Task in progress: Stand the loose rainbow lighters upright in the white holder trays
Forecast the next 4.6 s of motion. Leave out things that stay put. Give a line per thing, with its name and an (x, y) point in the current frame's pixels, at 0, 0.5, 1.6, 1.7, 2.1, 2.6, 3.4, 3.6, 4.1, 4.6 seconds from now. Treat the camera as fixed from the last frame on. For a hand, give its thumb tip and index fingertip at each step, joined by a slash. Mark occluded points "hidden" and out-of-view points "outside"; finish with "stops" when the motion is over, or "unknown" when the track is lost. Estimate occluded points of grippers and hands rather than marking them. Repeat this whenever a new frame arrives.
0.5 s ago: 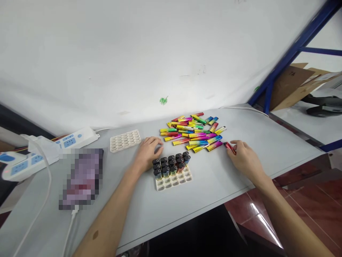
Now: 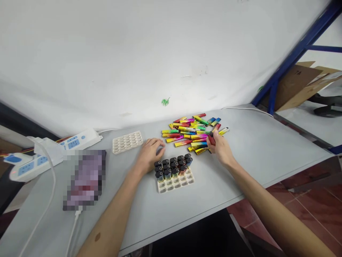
red and gold lighter: (212, 139) (213, 142) (204, 151) (200, 153) (195, 163) (191, 167) stops
right hand: (214, 132)/(210, 144) (217, 131)/(212, 148) (200, 144)/(203, 149) (201, 147)/(202, 151) (200, 158)/(201, 156) (194, 166)/(195, 161) (190, 171)/(196, 169) (190, 171)/(195, 169) (211, 149)/(209, 150) (218, 152)/(220, 151)

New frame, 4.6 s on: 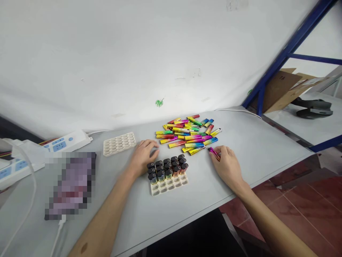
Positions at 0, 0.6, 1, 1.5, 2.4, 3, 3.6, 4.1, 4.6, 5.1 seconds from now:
magenta and gold lighter: (214, 153) (198, 145) (203, 149) (201, 150) (163, 189) (153, 187) stops
blue and gold lighter: (194, 145) (194, 145) (194, 145) (194, 145) (194, 145) (194, 145) (194, 145) (196, 146) (205, 140) (215, 142)
right hand: (211, 153)/(213, 151) (204, 136)/(194, 148) (202, 140)/(202, 157) (200, 140)/(202, 156) (164, 198)/(163, 190) (158, 189)/(156, 192) (158, 190)/(159, 187) (197, 149)/(198, 145) (203, 144)/(203, 138) (215, 135)/(210, 137)

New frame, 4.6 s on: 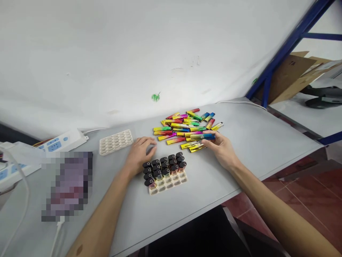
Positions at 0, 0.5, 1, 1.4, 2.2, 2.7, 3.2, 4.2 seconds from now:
blue and gold lighter: (204, 136) (216, 138) (217, 136) (219, 141) (217, 141) (213, 141) (206, 151) (183, 182)
right hand: (202, 141)/(203, 134) (216, 131)/(210, 133) (213, 132)/(215, 134) (223, 128)/(217, 147) (221, 127)/(215, 146) (217, 129)/(208, 145) unknown

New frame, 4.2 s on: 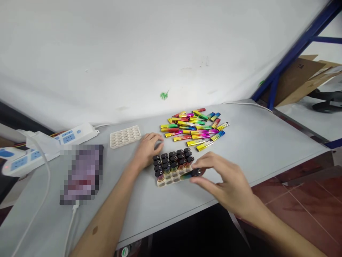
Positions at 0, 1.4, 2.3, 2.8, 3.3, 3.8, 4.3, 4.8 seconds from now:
blue and gold lighter: (192, 173) (167, 173) stops
silver and gold lighter: (205, 146) (206, 146) (208, 149) (199, 130) (199, 134) (198, 137) stops
right hand: (193, 179)/(193, 168) (213, 152)/(213, 146) (216, 152)/(217, 150) (197, 128)/(195, 134) (196, 132)/(200, 142) (196, 137)/(192, 141) stops

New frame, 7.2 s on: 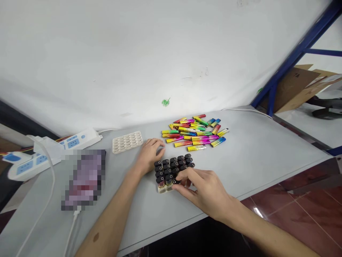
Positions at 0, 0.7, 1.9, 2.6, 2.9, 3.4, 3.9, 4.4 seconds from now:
silver and gold lighter: (197, 148) (197, 148) (202, 149) (204, 138) (205, 143) (205, 144) (200, 143) (202, 147)
right hand: (174, 188)/(179, 183) (175, 191)/(180, 186) (209, 152)/(208, 150) (206, 126)/(202, 138) (202, 135)/(205, 148) (202, 134)/(206, 149) (202, 132)/(196, 141) (201, 142)/(197, 141)

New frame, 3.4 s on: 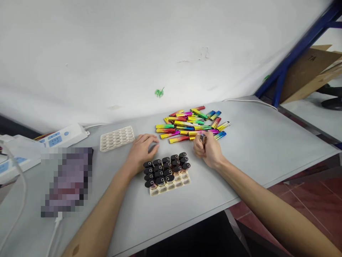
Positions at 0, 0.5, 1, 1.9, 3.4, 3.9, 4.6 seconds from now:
silver and gold lighter: (203, 140) (197, 139) (199, 143) (178, 180) (178, 174) stops
blue and gold lighter: (220, 136) (220, 136) (220, 136) (220, 136) (220, 136) (221, 141) (222, 144)
right hand: (200, 130)/(204, 146) (199, 128)/(193, 137) (198, 139)/(193, 137) (183, 187)/(178, 181) (203, 153)/(202, 152) (218, 143)/(220, 146) (220, 146)/(221, 140)

